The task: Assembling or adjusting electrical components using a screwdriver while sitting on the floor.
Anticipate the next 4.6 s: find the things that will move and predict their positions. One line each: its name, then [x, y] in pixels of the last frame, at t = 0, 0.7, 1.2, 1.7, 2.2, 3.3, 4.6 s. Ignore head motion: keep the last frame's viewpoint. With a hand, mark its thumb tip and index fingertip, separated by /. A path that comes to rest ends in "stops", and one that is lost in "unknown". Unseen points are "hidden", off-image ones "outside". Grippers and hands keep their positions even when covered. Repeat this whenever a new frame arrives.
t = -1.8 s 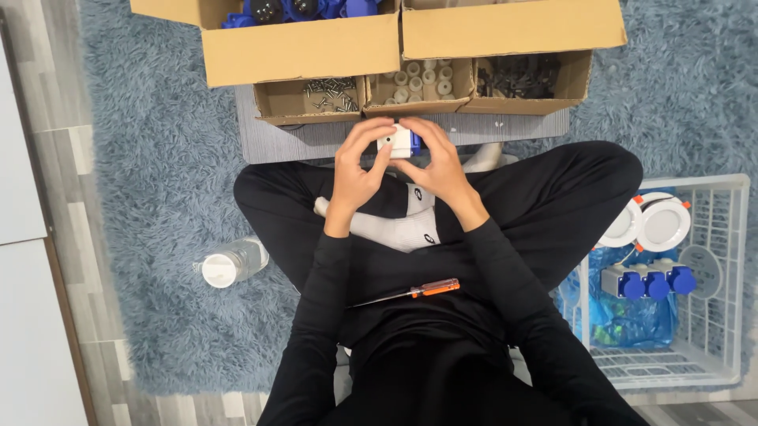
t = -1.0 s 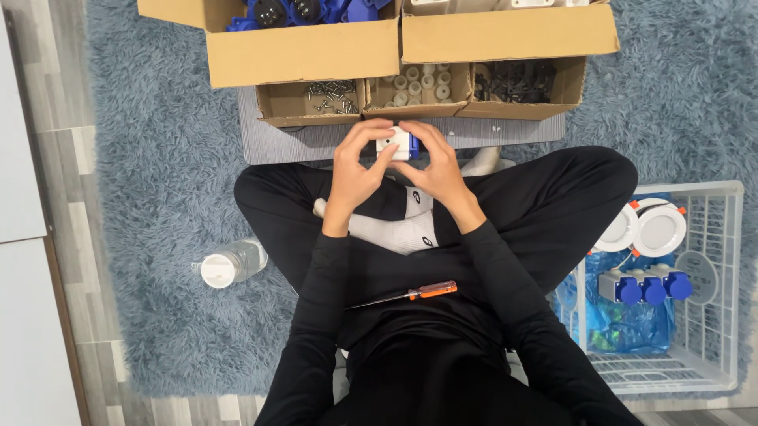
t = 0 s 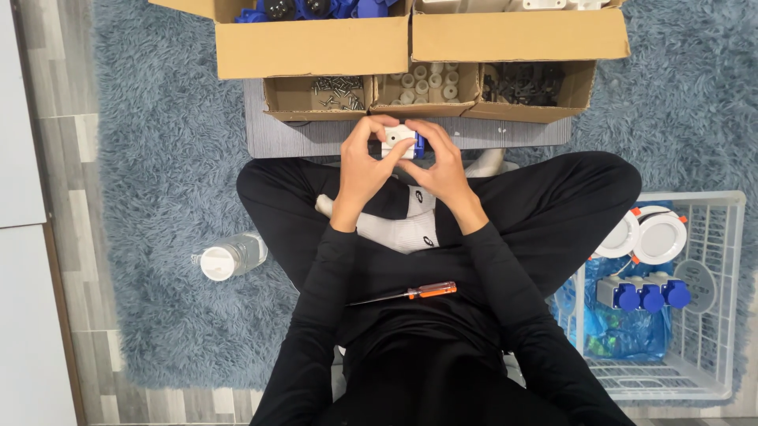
orange-handled screwdriver: [415, 292] [415, 292] [415, 292] [415, 292] [415, 292] [441, 274] [507, 174]
left hand: [413, 141]/[384, 143] [415, 140]/[384, 141] [403, 140]/[391, 129] [389, 102]/[402, 81] [381, 129]/[396, 111] [425, 155]/[428, 128] [416, 165]/[426, 134]
right hand: [392, 158]/[407, 124] [394, 157]/[409, 123] [393, 157]/[408, 123] [390, 163]/[408, 122] [393, 157]/[414, 113] [463, 276]/[456, 269] [535, 178]/[538, 166]

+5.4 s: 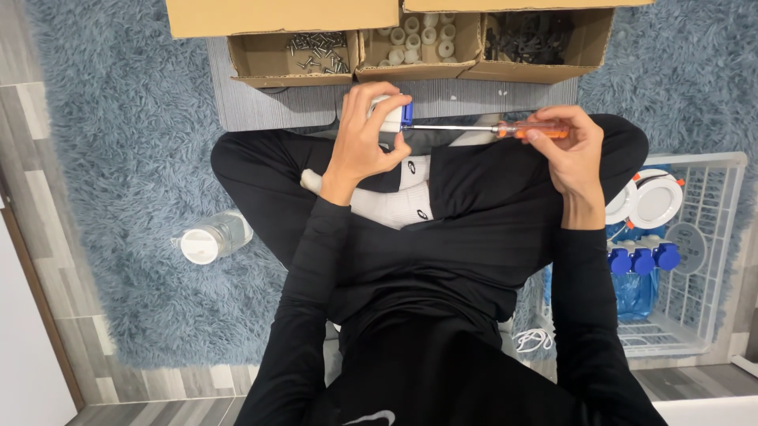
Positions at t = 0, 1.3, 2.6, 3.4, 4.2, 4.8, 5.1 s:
orange-handled screwdriver: [502, 129] [509, 134] [511, 130] [522, 134] [516, 123] [509, 132] [505, 134]
left hand: [399, 133]/[411, 97] [404, 130]/[412, 98] [406, 129]/[412, 96] [414, 118]/[422, 108] [407, 126]/[391, 78] [390, 127]/[404, 109] [393, 126]/[407, 102]
right hand: [526, 129]/[539, 113] [533, 134]/[535, 125] [539, 125]/[543, 107] [553, 131]/[547, 123] stops

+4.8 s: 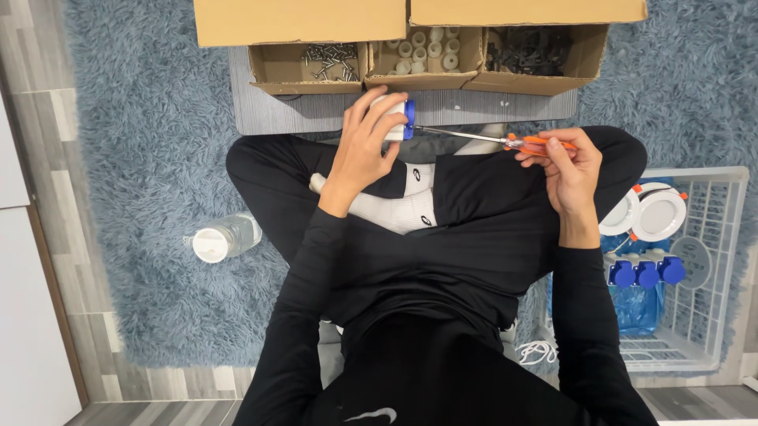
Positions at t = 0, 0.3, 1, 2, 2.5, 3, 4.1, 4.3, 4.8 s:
left hand: [396, 136]/[409, 118] [399, 135]/[412, 112] [412, 137]/[414, 107] [410, 127]/[415, 102] [407, 124]/[413, 102] [408, 124]/[413, 102] [408, 124]/[413, 101] [409, 128]/[413, 102] [405, 130]/[413, 103]
right hand: [556, 141]/[546, 133] [551, 141]/[541, 134] [538, 141]/[531, 133] [521, 140]/[522, 125] [526, 142]/[536, 122] [538, 134]/[542, 114] [551, 123]/[531, 123] [542, 128]/[543, 119] [548, 124]/[537, 117]

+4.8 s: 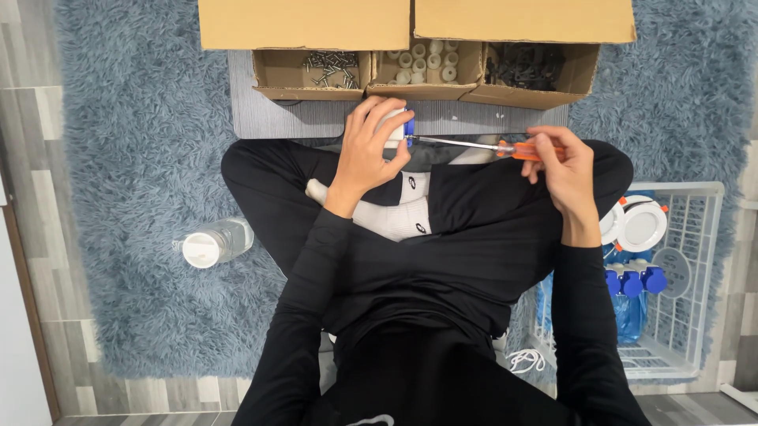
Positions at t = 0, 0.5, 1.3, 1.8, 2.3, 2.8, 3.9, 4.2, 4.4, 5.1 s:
blue socket insert with flip lid: [409, 128] [410, 129] [411, 128] [423, 121] [423, 121] [423, 121] [406, 123] [403, 109] [401, 111] [415, 129]
orange-handled screwdriver: [503, 148] [504, 146] [506, 147] [522, 147] [509, 138] [710, 199] [555, 182] [526, 192] [515, 183] [495, 159]
left hand: [406, 138]/[415, 112] [407, 139]/[414, 113] [415, 136]/[415, 111] [387, 102]/[380, 100] [365, 67]/[337, 89] [195, 206]/[184, 236] [407, 153]/[396, 104] [409, 139]/[404, 98] [409, 143]/[404, 105] [408, 145]/[407, 138]
right hand: [543, 136]/[532, 129] [541, 136]/[532, 129] [523, 159]/[532, 141] [540, 160]/[548, 145] [527, 150]/[512, 140] [700, 198]/[698, 197] [568, 201]/[571, 182] [568, 201]/[566, 185] [558, 188]/[553, 178] [535, 154]/[529, 149]

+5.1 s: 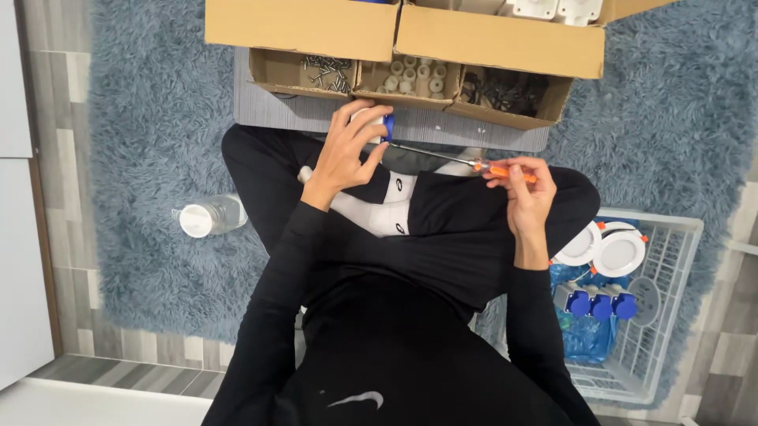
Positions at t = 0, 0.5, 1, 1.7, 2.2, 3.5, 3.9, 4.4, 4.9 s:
white plastic socket housing: [373, 124] [367, 119] [370, 125] [376, 121] [368, 129] [354, 122] [359, 123] [372, 127] [369, 128]
blue socket insert with flip lid: [390, 127] [382, 122] [387, 126] [395, 120] [384, 127] [374, 122] [378, 123] [390, 127] [387, 130]
left hand: [389, 141]/[389, 133] [387, 139]/[389, 134] [386, 146]/[392, 140] [385, 141]/[394, 131] [381, 144]/[386, 136] [316, 76]/[299, 72] [375, 143]/[367, 107] [380, 147]/[388, 122] [389, 147]/[388, 136]
right hand: [518, 166]/[513, 161] [522, 167]/[517, 161] [497, 182]/[506, 169] [489, 169]/[495, 155] [496, 169]/[498, 160] [511, 179]/[516, 172] [512, 173]/[512, 163] [528, 170]/[519, 164] [520, 176]/[514, 170]

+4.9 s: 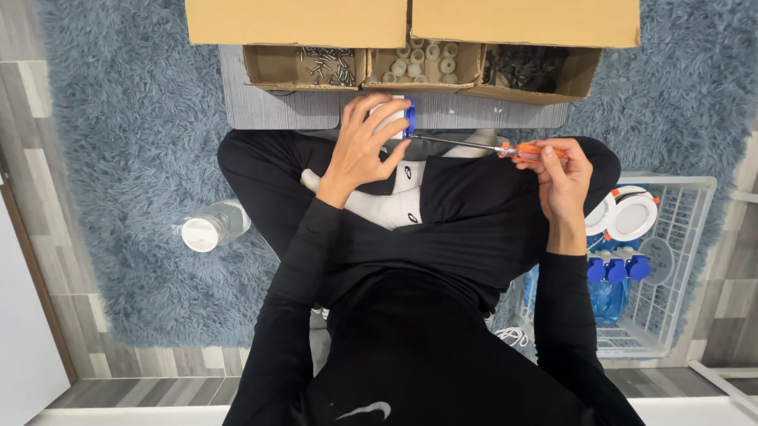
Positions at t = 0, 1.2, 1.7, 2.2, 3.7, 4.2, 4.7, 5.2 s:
white plastic socket housing: [390, 118] [389, 116] [388, 115] [389, 115] [386, 112] [387, 103] [390, 107] [395, 98]
blue socket insert with flip lid: [410, 118] [411, 118] [411, 116] [413, 117] [411, 113] [407, 104] [397, 121] [411, 138]
orange-handled screwdriver: [505, 149] [495, 150] [498, 145] [503, 147] [450, 210] [435, 216] [441, 223] [441, 223]
left hand: [411, 136]/[410, 125] [405, 136]/[414, 125] [404, 137]/[413, 125] [408, 135]/[416, 125] [351, 102]/[354, 104] [390, 129]/[414, 112] [398, 138]/[416, 108] [416, 149]/[424, 134]
right hand: [551, 149]/[542, 143] [538, 135]/[519, 129] [522, 147]/[528, 129] [532, 140]/[524, 138] [461, 212]/[457, 205] [447, 217]/[440, 214] [449, 187]/[447, 182] [456, 149]/[453, 130]

